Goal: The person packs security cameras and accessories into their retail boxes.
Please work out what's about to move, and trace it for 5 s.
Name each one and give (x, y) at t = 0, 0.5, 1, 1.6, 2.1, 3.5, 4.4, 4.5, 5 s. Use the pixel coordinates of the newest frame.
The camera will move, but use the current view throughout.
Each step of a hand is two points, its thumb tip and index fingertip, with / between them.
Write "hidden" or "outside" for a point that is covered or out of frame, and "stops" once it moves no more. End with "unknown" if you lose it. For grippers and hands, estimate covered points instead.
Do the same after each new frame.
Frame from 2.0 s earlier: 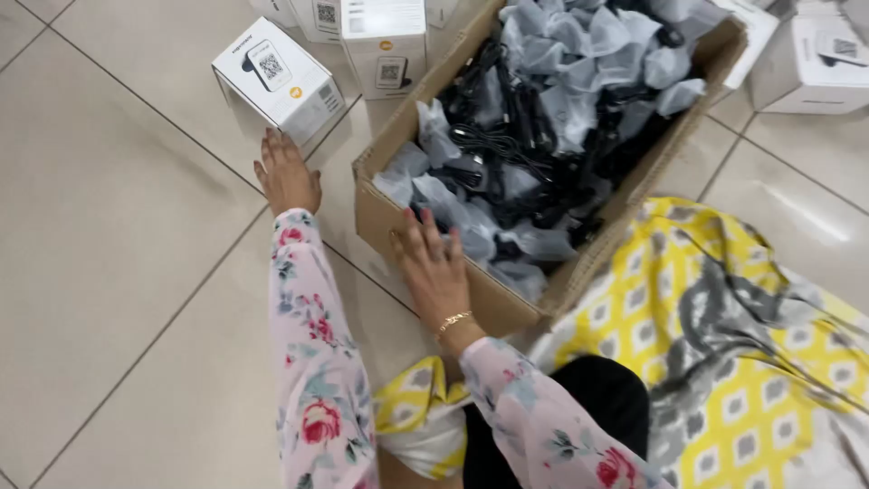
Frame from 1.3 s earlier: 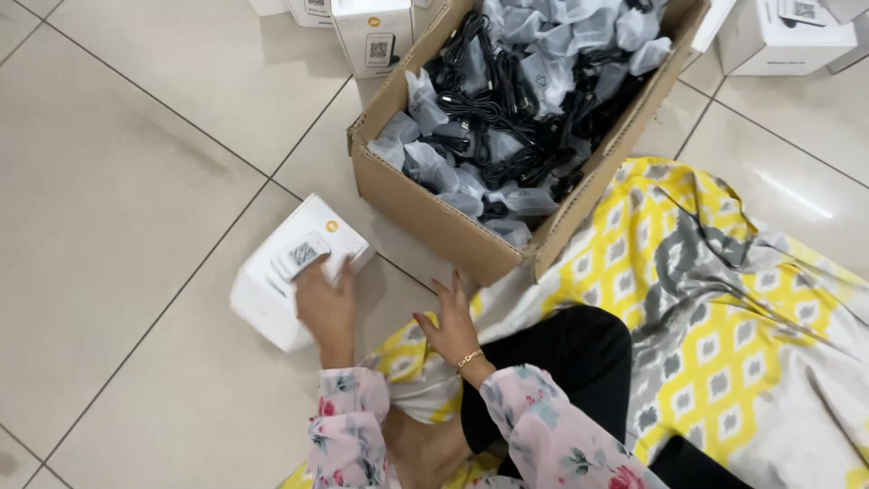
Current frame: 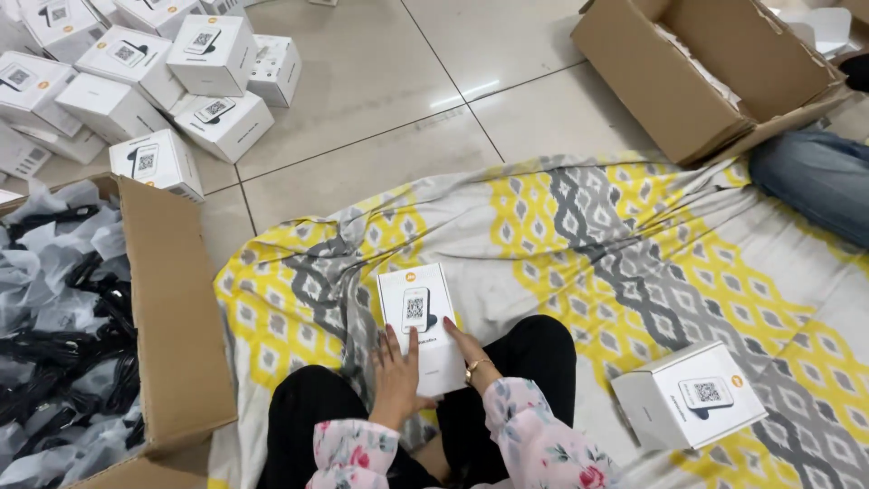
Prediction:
white retail box: (420, 326) (425, 291) (425, 304) (423, 299) (424, 301) (402, 314) stops
coiled black cable: hidden hidden hidden hidden hidden outside outside (197, 345) (405, 339)
plastic-wrapped power adapter: hidden hidden hidden hidden hidden hidden (244, 366) (368, 351) (448, 361)
left hand: (435, 394)/(410, 328) (420, 324)/(423, 316) (382, 217)/(370, 197) (430, 322)/(429, 288) (432, 337)/(433, 332) (33, 385)/(32, 395) (54, 403)/(49, 403) (221, 365)/(216, 354) (439, 384)/(426, 343)
right hand: (444, 317)/(437, 330) (440, 369)/(438, 353) (416, 366)/(432, 321) (417, 364)/(434, 336) (432, 374)/(438, 348) (157, 379)/(165, 379) (257, 382)/(253, 360) (376, 370)/(360, 362) (459, 368)/(451, 360)

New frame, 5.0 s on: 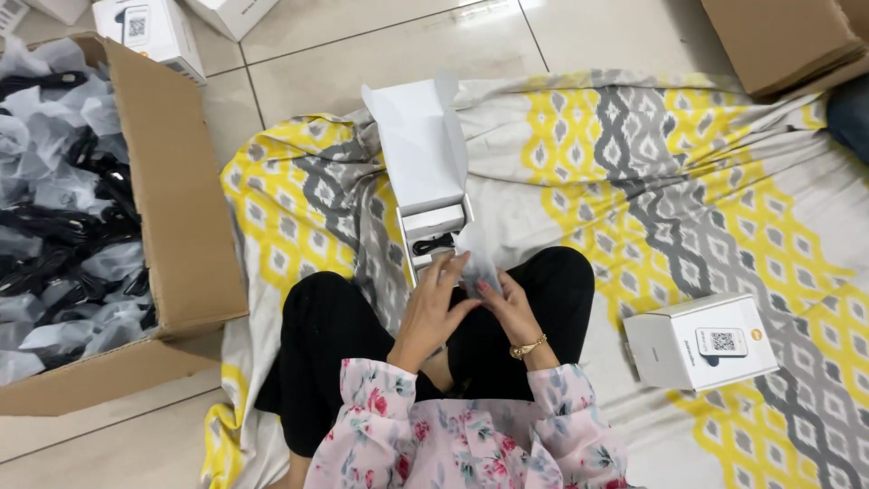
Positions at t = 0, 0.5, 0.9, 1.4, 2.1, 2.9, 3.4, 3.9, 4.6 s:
white retail box: (432, 221) (443, 219) (440, 209) (440, 210) (440, 210) (436, 212) (445, 210) (448, 202) (452, 220)
plastic-wrapped power adapter: (479, 272) (437, 247) (450, 235) (451, 229) hidden hidden hidden hidden hidden
left hand: (472, 294)/(461, 251) (453, 259)/(426, 244) (450, 246)/(440, 223) (442, 235)/(437, 219) (440, 223)/(429, 202) (442, 256)/(451, 221) (442, 234)/(451, 204) (437, 230)/(410, 206) (415, 263)/(407, 247)
right hand: (487, 280)/(478, 271) (480, 262)/(481, 242) (449, 270)/(475, 220) (447, 272)/(477, 221) (446, 265)/(485, 217) (442, 274)/(485, 216) (441, 276)/(481, 215) (451, 240)/(500, 212) (481, 237)/(479, 227)

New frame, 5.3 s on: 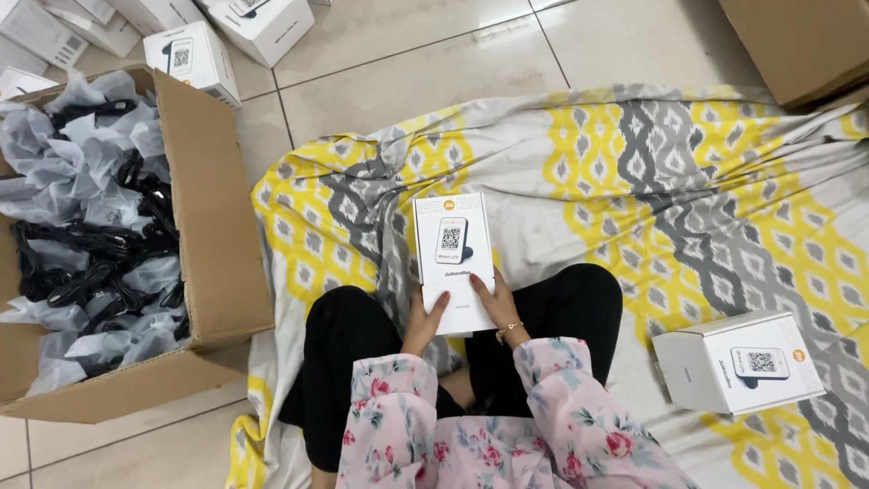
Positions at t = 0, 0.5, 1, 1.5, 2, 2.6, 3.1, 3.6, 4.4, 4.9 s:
white retail box: (454, 258) (453, 257) (486, 212) (723, 269) (727, 287) stops
white retail box: hidden hidden hidden hidden hidden hidden hidden outside (295, 351) (487, 295)
left hand: (440, 291)/(429, 282) (451, 298)/(417, 275) (473, 262)/(439, 216) (649, 309)/(653, 290) (258, 372)/(256, 364) (179, 453)/(168, 448) (242, 417)/(211, 420) outside (273, 418)/(214, 402) (479, 349)/(436, 284)
right hand: (472, 278)/(485, 265) (468, 279)/(487, 266) (501, 272)/(531, 215) (642, 307)/(704, 295) (335, 359)/(328, 318) (218, 404)/(152, 379) (241, 396)/(162, 375) outside/(186, 451) (380, 307)/(353, 302) (565, 269)/(525, 281)

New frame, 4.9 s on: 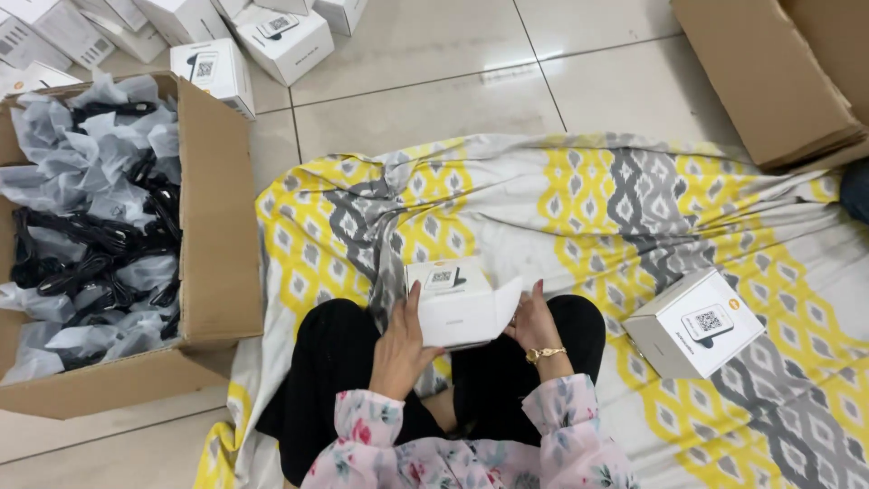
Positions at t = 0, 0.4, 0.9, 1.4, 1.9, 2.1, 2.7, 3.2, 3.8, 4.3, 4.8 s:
white retail box: (458, 302) (458, 275) (452, 269) (456, 269) (457, 265) (454, 272) (453, 273) (449, 273) (455, 265) (440, 254) (440, 254)
white cardboard insert: hidden (455, 292) (466, 284) (474, 296) (470, 295) (471, 256) (458, 313) (382, 255) (366, 277) stops
left hand: (444, 352)/(406, 283) (434, 221)/(405, 187) (443, 293)/(450, 260) (467, 293)/(466, 280) (461, 297)/(460, 288) (457, 274)/(450, 268) (437, 314)/(444, 307) (389, 277)/(371, 253) (194, 277)/(187, 269) (87, 248)/(64, 258) (164, 249)/(162, 248)
right hand: (536, 282)/(498, 293) (466, 317)/(466, 311) (450, 327)/(462, 333) (448, 327)/(467, 332) (453, 328)/(461, 323) (464, 321)/(461, 310) (471, 300)/(468, 285) (472, 293)/(470, 290) (455, 300)/(457, 276) (154, 219)/(146, 196) (156, 224)/(133, 198)

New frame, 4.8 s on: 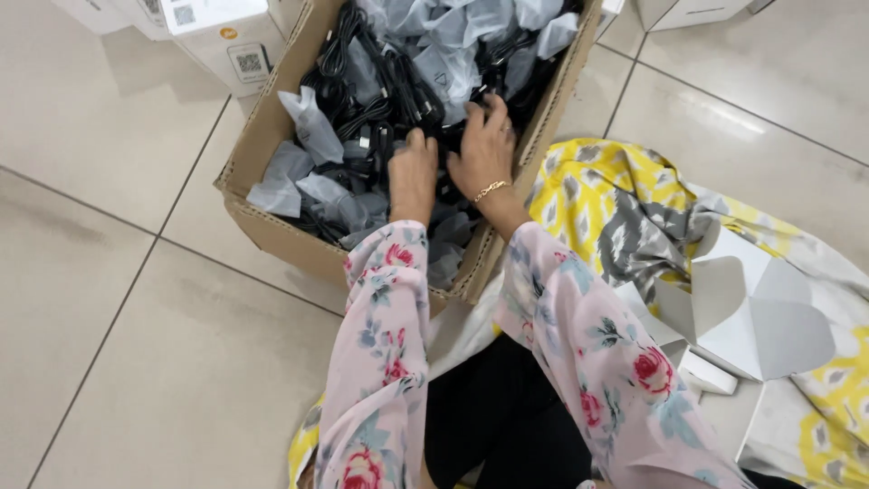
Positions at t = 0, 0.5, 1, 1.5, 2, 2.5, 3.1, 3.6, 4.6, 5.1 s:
white retail box: (726, 353) (726, 353) (726, 353) (726, 353) (726, 353) (709, 393) (705, 381) (695, 378) (684, 374) (707, 360)
white cardboard insert: (645, 312) (645, 312) (645, 312) (645, 312) (645, 312) (645, 312) (645, 312) (645, 312) (753, 433) (734, 425)
coiled black cable: (407, 133) (361, 145) (548, 284) (749, 433) (749, 433) (749, 433) (749, 433) (749, 433) hidden hidden
plastic-wrapped power adapter: hidden hidden (681, 484) outside outside (677, 420) (668, 393) (678, 396) hidden hidden
left hand: (419, 153)/(417, 149) (389, 169)/(387, 161) outside outside outside (671, 443)/(667, 403) (655, 389)/(673, 364) (681, 393)/(689, 373) (685, 426)/(658, 406) (694, 398)/(679, 388)
right hand: (462, 145)/(467, 106) (630, 349)/(622, 333) (713, 481)/(689, 459) outside/(747, 471) outside/(703, 459) (697, 439)/(710, 416) (665, 434)/(710, 416) (657, 425)/(678, 413) (666, 395)/(667, 388) (676, 390)/(682, 364)

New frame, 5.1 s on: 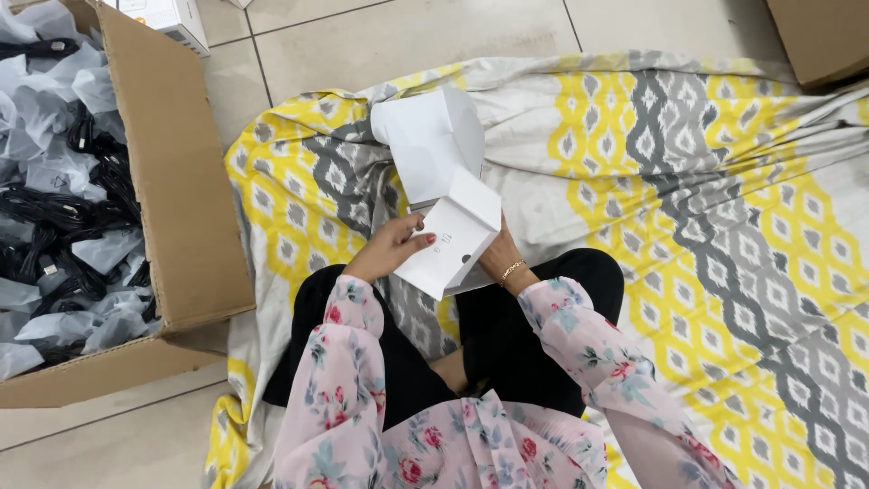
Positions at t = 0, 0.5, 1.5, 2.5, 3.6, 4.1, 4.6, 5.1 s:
white retail box: (441, 201) (445, 208) (433, 208) (439, 213) (446, 206) (446, 223) (442, 211) (717, 268)
white cardboard insert: (449, 238) (454, 234) (446, 231) (444, 219) hidden hidden hidden hidden
left hand: (433, 238)/(431, 238) (454, 203)/(445, 211) (443, 192)/(424, 195) (422, 199)/(396, 172) (389, 263)/(381, 242) (442, 267)/(419, 253) (448, 259)/(394, 227) (654, 317)/(667, 268)
right hand: (460, 237)/(451, 215) (496, 252)/(521, 178) (490, 248)/(455, 191) (450, 245)/(492, 186) (506, 228)/(507, 209) (470, 242)/(483, 222) (462, 249)/(490, 193) (660, 322)/(722, 297)

